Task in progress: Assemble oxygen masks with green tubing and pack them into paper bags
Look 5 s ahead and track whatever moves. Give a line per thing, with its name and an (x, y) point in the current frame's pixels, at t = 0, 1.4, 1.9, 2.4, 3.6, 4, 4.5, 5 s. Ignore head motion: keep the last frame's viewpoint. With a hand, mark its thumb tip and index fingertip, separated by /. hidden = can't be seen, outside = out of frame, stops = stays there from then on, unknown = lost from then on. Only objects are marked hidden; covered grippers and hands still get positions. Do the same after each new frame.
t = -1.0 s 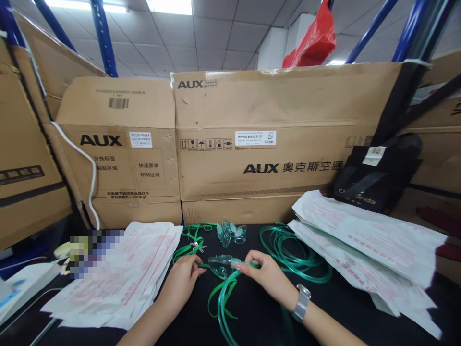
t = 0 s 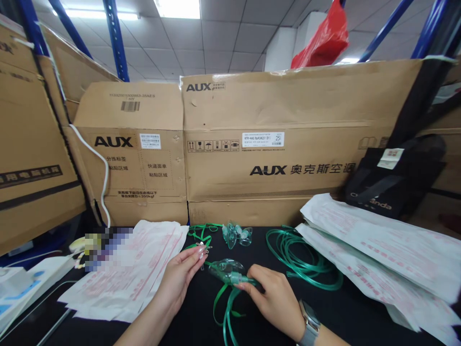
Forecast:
clear green oxygen mask with tubing: (225, 271) (232, 269) (233, 278) (233, 272) (232, 266) (228, 277) stops
small metal nose clip: (202, 246) (217, 263) (218, 269) (217, 267) (219, 265) (218, 266) (218, 280) (217, 282)
left hand: (201, 253)/(204, 246) (219, 266)/(218, 267) (221, 265)/(214, 278) (220, 268)/(217, 274) (227, 274)/(227, 270) (222, 268)/(223, 274) (222, 271)/(224, 277) (222, 277)/(225, 278)
right hand: (241, 281)/(252, 288) (250, 288)/(251, 295) (248, 294)/(252, 306) (249, 288)/(251, 297) (248, 283)/(257, 291) (241, 275)/(258, 283) stops

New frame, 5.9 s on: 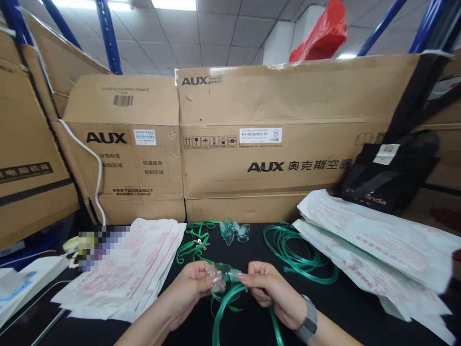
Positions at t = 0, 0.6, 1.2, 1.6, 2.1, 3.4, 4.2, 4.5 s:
small metal nose clip: (215, 280) (212, 281) (211, 278) (212, 279) (213, 283) (212, 266) (211, 272) (210, 276)
left hand: (224, 277)/(219, 278) (217, 270)/(216, 273) (217, 280)/(213, 278) (219, 274)/(213, 276) (221, 275)/(216, 284) (224, 278)/(216, 275) (222, 284)/(221, 282) (223, 291)/(221, 288)
right hand: (239, 274)/(258, 279) (236, 278)/(255, 281) (235, 280)/(253, 283) (236, 278)/(253, 282) (237, 275)/(254, 280) (237, 272)/(250, 281) (235, 277)/(251, 294) (237, 276)/(251, 294)

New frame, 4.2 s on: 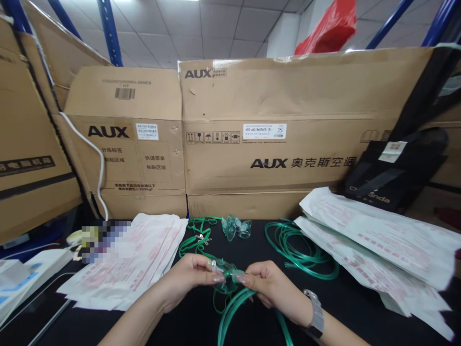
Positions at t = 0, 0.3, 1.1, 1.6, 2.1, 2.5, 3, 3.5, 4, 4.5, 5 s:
clear green oxygen mask with tubing: (225, 275) (225, 278) (225, 271) (224, 271) (227, 269) (230, 262) (231, 265) (232, 270) (228, 269) (231, 276) (235, 288)
small metal nose clip: (214, 267) (213, 271) (216, 261) (217, 263) (217, 258) (218, 255) (219, 258) (220, 261) (218, 260) (222, 271) (229, 280)
left hand: (225, 279)/(224, 277) (226, 285)/(224, 282) (225, 269)/(226, 273) (225, 274)/(226, 272) (220, 263)/(225, 260) (223, 255)/(225, 260) (224, 258)/(218, 270) (224, 258)/(217, 274) (223, 263)/(219, 271) (231, 277)/(225, 280) (234, 291)/(229, 253)
right hand: (238, 272)/(254, 289) (240, 271)/(253, 289) (238, 270)/(253, 286) (238, 270)/(253, 286) (238, 267)/(251, 285) (243, 278)/(243, 284) (247, 283)/(244, 282) (247, 291)/(243, 278) (238, 280)/(244, 305) (238, 269)/(237, 265) (230, 277)/(237, 282)

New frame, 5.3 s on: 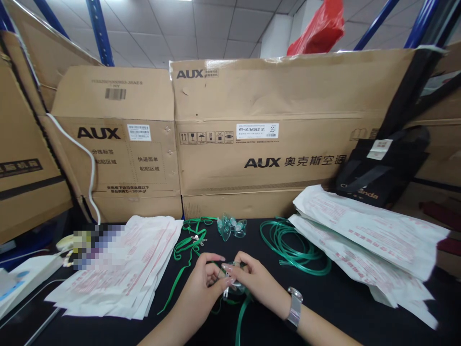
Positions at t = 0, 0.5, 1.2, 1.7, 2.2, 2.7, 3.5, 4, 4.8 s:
clear green oxygen mask with tubing: (233, 283) (235, 272) (234, 286) (235, 279) (235, 280) (234, 277) (237, 274) (238, 282) (233, 272)
small metal nose clip: (226, 287) (232, 271) (227, 277) (230, 273) (230, 276) (232, 275) (233, 274) (238, 277) (232, 263)
left hand: (233, 276)/(224, 261) (236, 272)/(233, 281) (242, 288)/(241, 285) (243, 287)/(244, 278) (243, 295)/(242, 277) (243, 295)/(238, 280) (238, 281)/(240, 273) (234, 281)/(241, 276) (235, 275)/(235, 282)
right hand: (227, 266)/(239, 274) (231, 255)/(244, 265) (228, 264)/(240, 274) (230, 257)/(245, 269) (231, 257)/(240, 273) (229, 267)/(237, 276) (232, 255)/(243, 270) (231, 260)/(244, 272) (238, 251)/(232, 262)

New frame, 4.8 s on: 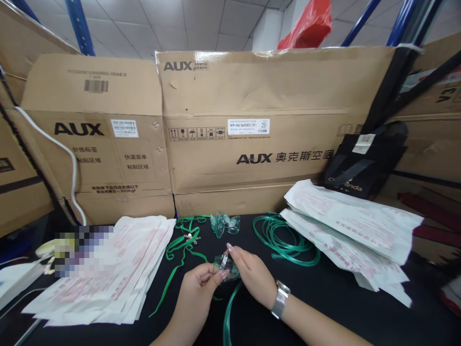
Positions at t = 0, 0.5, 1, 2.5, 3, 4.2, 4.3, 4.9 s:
clear green oxygen mask with tubing: (226, 268) (229, 276) (228, 278) (226, 210) (223, 216) (224, 220) stops
small metal nose clip: (225, 259) (227, 266) (228, 269) (224, 204) (223, 206) (226, 208) stops
left hand: (228, 271)/(228, 278) (236, 286)/(232, 279) (235, 283)/(231, 268) (228, 214)/(230, 209) (234, 217)/(225, 215) (221, 197)/(212, 222) (220, 193)/(213, 223) (223, 195)/(226, 215)
right hand: (231, 247)/(226, 258) (226, 253)/(234, 259) (227, 256)/(235, 265) (230, 192)/(238, 199) (231, 191)/(239, 201) (236, 198)/(247, 211) (238, 198)/(250, 209) (236, 201)/(251, 216)

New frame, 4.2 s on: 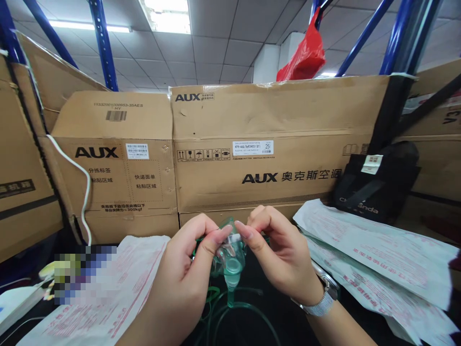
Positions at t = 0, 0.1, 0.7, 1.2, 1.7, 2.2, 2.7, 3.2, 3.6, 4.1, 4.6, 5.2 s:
clear green oxygen mask with tubing: (230, 254) (234, 257) (233, 255) (237, 257) (234, 258) (243, 258) (245, 260) (244, 261) (238, 254) (240, 259) stops
small metal nose clip: (232, 239) (235, 243) (232, 241) (240, 238) (240, 249) (242, 237) (245, 241) (244, 242) (242, 240) (244, 246) (243, 243) (242, 240)
left hand: (227, 228)/(218, 256) (226, 225)/(218, 257) (228, 227)/(233, 248) (234, 235)/(228, 258) (229, 241)/(226, 255) (233, 234)/(229, 252) (233, 239)/(235, 252) (236, 242)/(235, 251) (232, 240)/(225, 251) (238, 245)/(225, 252) (240, 246)/(226, 251) (236, 244)/(216, 253)
right hand: (242, 229)/(254, 242) (244, 229)/(257, 242) (242, 232)/(258, 249) (246, 228)/(262, 240) (251, 211)/(226, 222) (254, 234)/(254, 242) (254, 231)/(255, 246) (251, 230)/(254, 246) (245, 225)/(248, 243) (248, 232)/(249, 250) (245, 228)/(250, 245) (242, 224)/(245, 244)

